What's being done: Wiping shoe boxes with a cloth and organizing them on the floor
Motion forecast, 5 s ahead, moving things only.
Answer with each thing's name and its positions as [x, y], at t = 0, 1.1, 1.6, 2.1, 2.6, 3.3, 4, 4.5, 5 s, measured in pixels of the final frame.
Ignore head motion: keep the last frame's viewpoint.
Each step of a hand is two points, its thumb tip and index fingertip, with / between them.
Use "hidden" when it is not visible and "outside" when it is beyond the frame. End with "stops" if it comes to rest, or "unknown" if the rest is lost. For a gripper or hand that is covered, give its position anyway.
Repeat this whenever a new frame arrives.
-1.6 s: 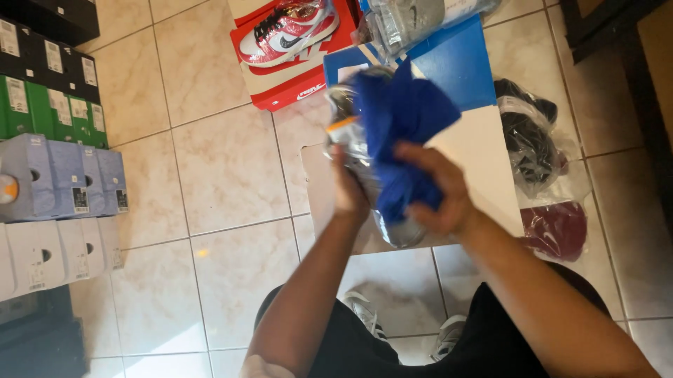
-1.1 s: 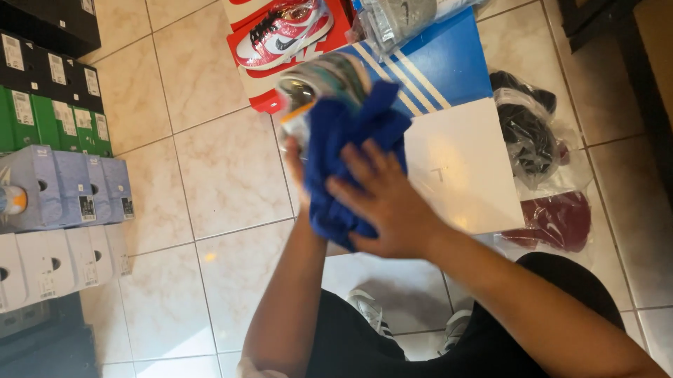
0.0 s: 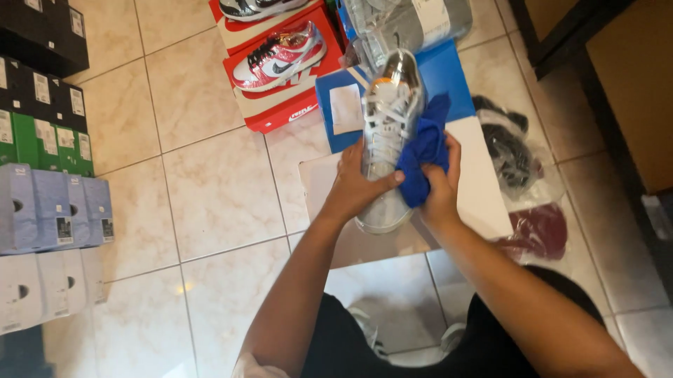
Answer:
blue cloth: [424, 150] [443, 178] [330, 224] [450, 192] [371, 211] [390, 192] [318, 200] [450, 180] [361, 272]
plastic-wrapped pale blue sneaker: [389, 142] [408, 129] stops
white NXXT shoe box: [408, 197] [408, 197] [386, 238] [378, 232] [384, 241] [378, 235] [387, 233] stops
left hand: [408, 175]/[371, 136] [354, 172]/[354, 150] [298, 227]/[302, 216] [294, 228]/[298, 217] [320, 248]/[302, 226] [317, 239]/[296, 218] [321, 238]/[304, 216] [318, 239]/[302, 218] [312, 237]/[306, 218]
right hand: [430, 164]/[444, 135] [429, 195]/[461, 163] [325, 270]/[315, 228] [433, 223]/[452, 179] [358, 257]/[354, 215] [381, 194]/[393, 183] [303, 199]/[320, 197] [440, 178]/[453, 174] [380, 324]/[348, 293]

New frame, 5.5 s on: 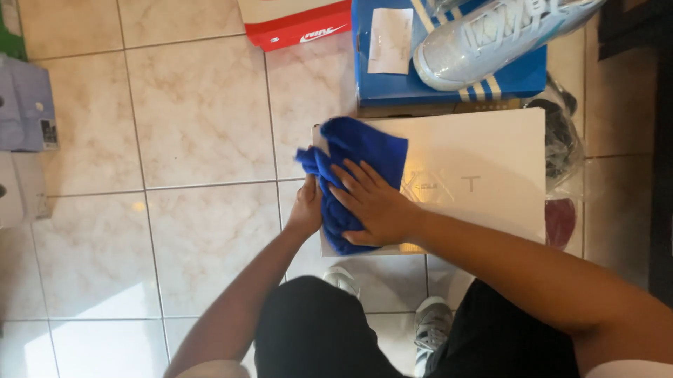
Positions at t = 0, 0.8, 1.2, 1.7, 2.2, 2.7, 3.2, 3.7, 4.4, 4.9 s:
blue cloth: [352, 178] [358, 190] [519, 216] [390, 220] [525, 224] [534, 173] [546, 231] [258, 191] [283, 211] [291, 273]
white NXXT shoe box: [431, 185] [438, 192] [440, 187] [430, 186] [433, 191] [432, 198] [440, 201] [421, 185] [421, 179] [427, 183]
left hand: [324, 187]/[320, 161] [324, 180]/[315, 153] [337, 171]/[320, 142] [332, 170]/[318, 145] [340, 180]/[323, 154] [334, 184]/[318, 158] [378, 233]/[363, 189] [280, 213]/[276, 194] [276, 203]/[295, 195] [266, 248]/[286, 242]
right hand: [349, 241]/[330, 196] [332, 258]/[329, 199] [477, 260]/[476, 227] [372, 241]/[361, 240] [500, 255]/[539, 213] [551, 168]/[535, 163] [536, 250]/[537, 229] [488, 191]/[529, 152] [488, 200]/[536, 153] [512, 211]/[565, 158]

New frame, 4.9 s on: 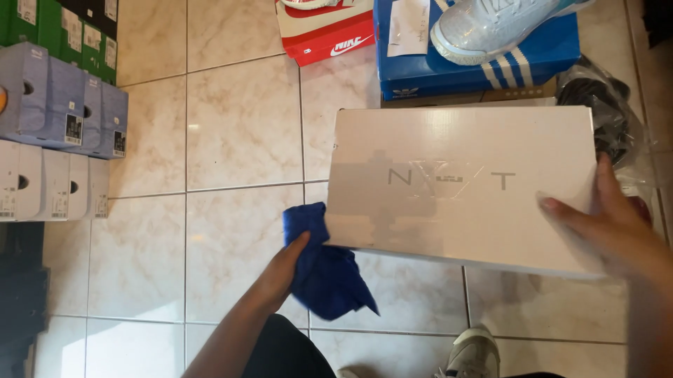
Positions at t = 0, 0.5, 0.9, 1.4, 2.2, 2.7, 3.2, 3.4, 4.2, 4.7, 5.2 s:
blue cloth: [324, 268] [310, 84] [470, 18] outside [623, 28] [578, 83] outside [611, 35] [362, 149] [291, 221] [300, 233]
white NXXT shoe box: [457, 182] [478, 182] [433, 171] [429, 174] [427, 164] [439, 167] [440, 164] [442, 170] [454, 179] [433, 186] [450, 186]
left hand: [303, 233]/[322, 241] [340, 119]/[318, 93] [548, 66]/outside [471, 18]/outside [618, 106]/[658, 44] [575, 151]/[617, 120] [598, 60]/[608, 7] [619, 108]/[653, 50] [320, 192]/[337, 161] [285, 192]/[296, 180] [305, 189]/[312, 186]
right hand: [550, 204]/[599, 153] [629, 110]/[647, 85] [579, 109]/[613, 70] [558, 130]/[578, 99] [578, 133]/[592, 112] [596, 136]/[619, 115] [597, 145]/[616, 119] [597, 148]/[610, 132] [591, 188]/[626, 131] [543, 215]/[566, 172] [549, 198]/[563, 167]

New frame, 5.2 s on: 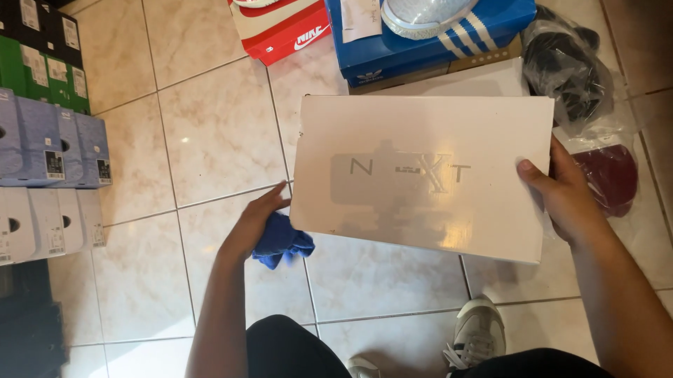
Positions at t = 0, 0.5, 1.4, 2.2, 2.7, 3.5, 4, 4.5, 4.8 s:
blue cloth: [281, 242] [291, 250] outside [366, 153] [240, 187] [229, 282] [277, 267] [291, 280] [349, 173]
white NXXT shoe box: [419, 173] [406, 147] hidden outside outside [211, 111] [250, 136] [275, 145] [275, 145]
left hand: [276, 199]/[286, 191] [314, 220]/[310, 215] outside/[233, 359] [476, 20]/[409, 95] [313, 114]/[301, 138] [222, 238]/[237, 262] [254, 230]/[277, 256] [287, 262]/[273, 264] [344, 158]/[342, 163]
right hand: [523, 168]/[536, 131] [499, 132]/[517, 124] outside outside outside [253, 85]/[263, 67] [269, 126]/[263, 96] [524, 150]/[575, 111] [508, 154]/[557, 115]

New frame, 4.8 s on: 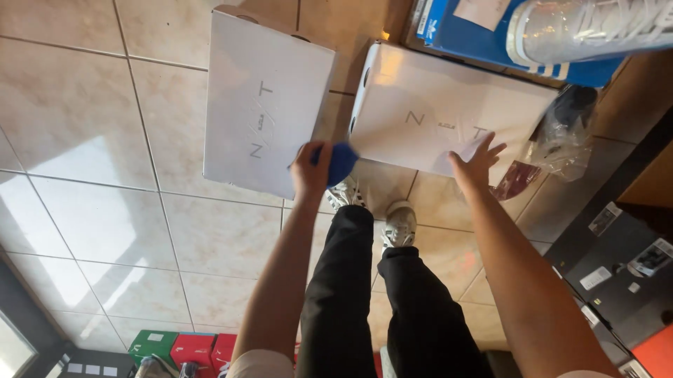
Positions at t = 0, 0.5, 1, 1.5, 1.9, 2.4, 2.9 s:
blue cloth: [334, 163] [438, 129] [474, 148] [448, 115] [390, 108] [473, 98] [449, 99]
white NXXT shoe box: [447, 116] [447, 116] [455, 136] [451, 135] [449, 136] [444, 138] [453, 145]
left hand: [332, 147]/[328, 146] [369, 104]/[352, 80] [367, 109]/[354, 84] [359, 114]/[349, 93] [359, 113]/[352, 91] [360, 108]/[351, 84] [367, 112]/[361, 88]
right hand: [449, 155]/[494, 134] [424, 147]/[446, 111] [453, 152]/[459, 125] [437, 114]/[435, 86] [378, 78]/[379, 65] [468, 71]/[474, 67] [450, 78]/[451, 79]

